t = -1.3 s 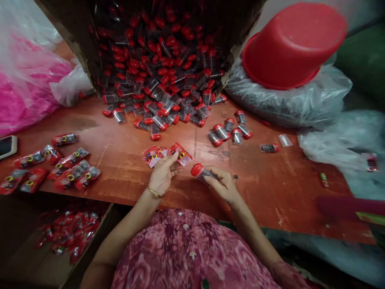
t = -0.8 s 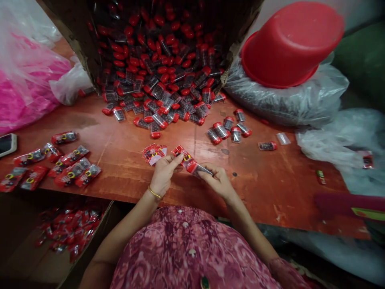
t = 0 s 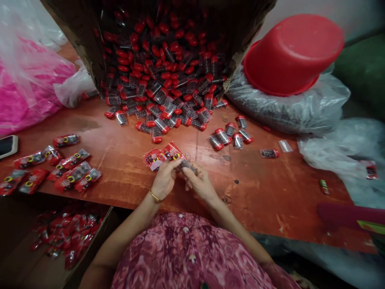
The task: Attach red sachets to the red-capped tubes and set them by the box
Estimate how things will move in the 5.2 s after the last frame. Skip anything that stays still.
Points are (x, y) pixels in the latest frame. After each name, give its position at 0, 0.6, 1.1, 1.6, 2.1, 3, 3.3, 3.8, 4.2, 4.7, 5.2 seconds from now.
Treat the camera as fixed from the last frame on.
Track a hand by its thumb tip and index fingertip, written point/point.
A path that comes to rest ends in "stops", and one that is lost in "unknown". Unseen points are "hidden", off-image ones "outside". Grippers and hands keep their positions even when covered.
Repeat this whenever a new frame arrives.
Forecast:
red-capped tube: (184, 164) (140, 153) (90, 153) (90, 153) (90, 153) (90, 153) (90, 153) (90, 153) (90, 153) (90, 153) hidden
red printed sachet: (174, 154) (131, 151) (88, 155) stops
red-capped tube: (216, 142) (216, 142) (206, 158) (209, 159) (209, 159) (212, 159) (207, 160) (200, 174) (193, 171) (184, 162) hidden
red printed sachet: hidden hidden hidden (156, 154) (167, 155) (179, 157) (180, 157) (182, 160) (179, 157) (180, 157) hidden
left hand: (185, 158)/(186, 158) (137, 147)/(146, 148) (159, 160)/(157, 155) (159, 156)/(159, 153) (169, 155)/(171, 150) (182, 156)/(177, 157) (182, 155)/(179, 158) (185, 157)/(183, 161) (190, 161)/(185, 160) (189, 161)/(187, 165) (103, 156)/(113, 154)
right hand: (184, 167)/(184, 171) (188, 149)/(192, 148) (216, 163)/(207, 160) (190, 165)/(184, 165) (173, 159)/(171, 157) (206, 165)/(207, 161) (206, 166)/(208, 161) (206, 176)/(204, 182) (198, 173)/(194, 178) (191, 168)/(191, 171) (207, 142)/(212, 137)

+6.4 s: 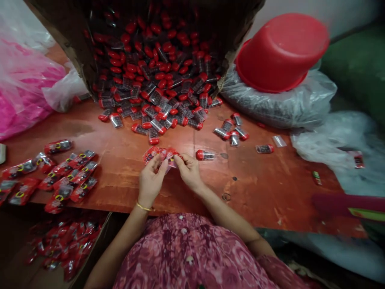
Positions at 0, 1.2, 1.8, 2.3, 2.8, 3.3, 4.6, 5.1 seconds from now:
red-capped tube: (205, 155) (192, 172) (192, 168) (185, 163) (139, 154) hidden hidden hidden
red printed sachet: (168, 156) (177, 159) (175, 156) (174, 155) (131, 153) (61, 176) hidden hidden
red-capped tube: (221, 133) (221, 133) (221, 133) (221, 133) (221, 133) (205, 153) (211, 150) (207, 151)
red printed sachet: hidden hidden hidden hidden hidden (155, 155) (179, 160) (178, 158)
left hand: (171, 162)/(168, 158) (177, 158)/(174, 164) (187, 163)/(181, 158) (185, 160)/(183, 162) (138, 150)/(142, 152) (161, 157)/(158, 153) (179, 157)/(175, 159) (180, 155)/(176, 158)
right hand: (174, 155)/(175, 165) (190, 173)/(192, 173) (189, 167)/(189, 167) (185, 166)/(186, 165) (190, 144)/(193, 142) (203, 160)/(203, 161) (193, 152)/(189, 164) (207, 156)/(212, 151)

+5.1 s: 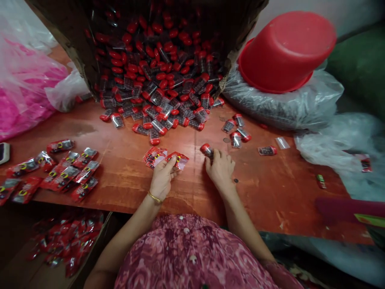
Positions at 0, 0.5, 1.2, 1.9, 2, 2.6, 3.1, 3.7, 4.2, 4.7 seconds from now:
red-capped tube: (208, 152) (200, 175) (194, 173) (182, 165) (184, 161) (128, 155) hidden hidden hidden hidden
red printed sachet: (177, 160) (181, 162) (179, 160) (173, 157) (179, 160) (121, 157) (77, 175) hidden hidden hidden
red-capped tube: (236, 140) (236, 140) (236, 140) (236, 140) (236, 140) (220, 142) (209, 144) (207, 154) stops
red-capped tube: (229, 126) (229, 126) (229, 126) (229, 126) (229, 126) (217, 131) (209, 134) (207, 142) stops
left hand: (180, 156)/(176, 160) (182, 157)/(180, 162) (189, 164)/(182, 159) (183, 160)/(179, 162) (185, 163)/(180, 162) (132, 151)/(136, 155) (154, 155)/(152, 152) (157, 157)/(158, 153) (160, 161)/(159, 156) (161, 158)/(162, 154)
right hand: (208, 157)/(213, 152) (205, 176)/(198, 177) (198, 173)/(191, 173) (190, 169)/(190, 169) (188, 165)/(188, 167) (211, 123)/(216, 120) (207, 146)/(207, 134) (190, 168)/(185, 166) (177, 160)/(175, 160) (165, 161)/(164, 159)

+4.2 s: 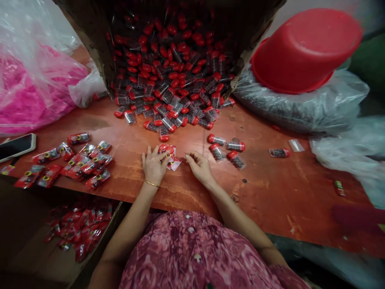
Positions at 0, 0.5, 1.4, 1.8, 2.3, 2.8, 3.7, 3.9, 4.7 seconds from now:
red-capped tube: (217, 152) (217, 152) (218, 152) (207, 168) (202, 174) (203, 169) (197, 164) (187, 162) hidden
red printed sachet: (167, 151) (172, 150) (177, 157) (183, 154) (187, 159) (189, 157) (187, 155) (180, 152) hidden
left hand: (169, 156)/(168, 152) (170, 153)/(172, 150) (182, 151)/(180, 155) (184, 151)/(182, 155) (189, 156)/(187, 162) (196, 161)/(192, 159) (195, 160)/(195, 165) (189, 157)/(189, 162) (113, 145)/(128, 145)
right hand: (186, 156)/(184, 157) (175, 156)/(174, 155) (211, 154)/(217, 147) (207, 171)/(202, 172) (200, 177)/(194, 175) (200, 173)/(195, 171) (194, 166)/(193, 167) (193, 167)/(191, 167) (231, 159)/(234, 153)

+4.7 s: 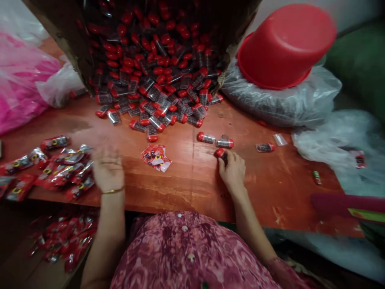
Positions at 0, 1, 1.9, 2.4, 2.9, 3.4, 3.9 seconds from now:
red-capped tube: (222, 155) (212, 157) (214, 157) (205, 163) (190, 171) (189, 169) (181, 165)
red printed sachet: hidden (167, 148) (170, 154) (172, 155) (175, 158) (175, 158) (167, 158)
left hand: (92, 150)/(111, 148) (166, 153)/(165, 149) (172, 151)/(170, 156) (173, 151)/(171, 155) (177, 152)/(175, 160) (181, 157)/(178, 159) (180, 156)/(176, 157)
right hand: (220, 157)/(223, 151) (170, 153)/(172, 160) (209, 161)/(215, 150) (202, 167)/(205, 158) (189, 179)/(189, 165) (188, 176)/(190, 164) (181, 171)/(183, 160)

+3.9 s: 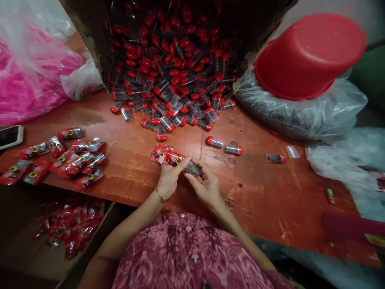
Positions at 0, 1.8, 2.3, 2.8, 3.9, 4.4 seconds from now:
red-capped tube: (215, 143) (215, 143) (215, 143) (209, 142) (205, 145) (207, 145)
left hand: (189, 158)/(185, 158) (104, 129)/(96, 126) unknown
right hand: (189, 173)/(191, 162) (197, 164)/(196, 173) (195, 161)/(192, 167) (205, 146)/(208, 138) (201, 147)/(202, 142) (201, 149)/(201, 146)

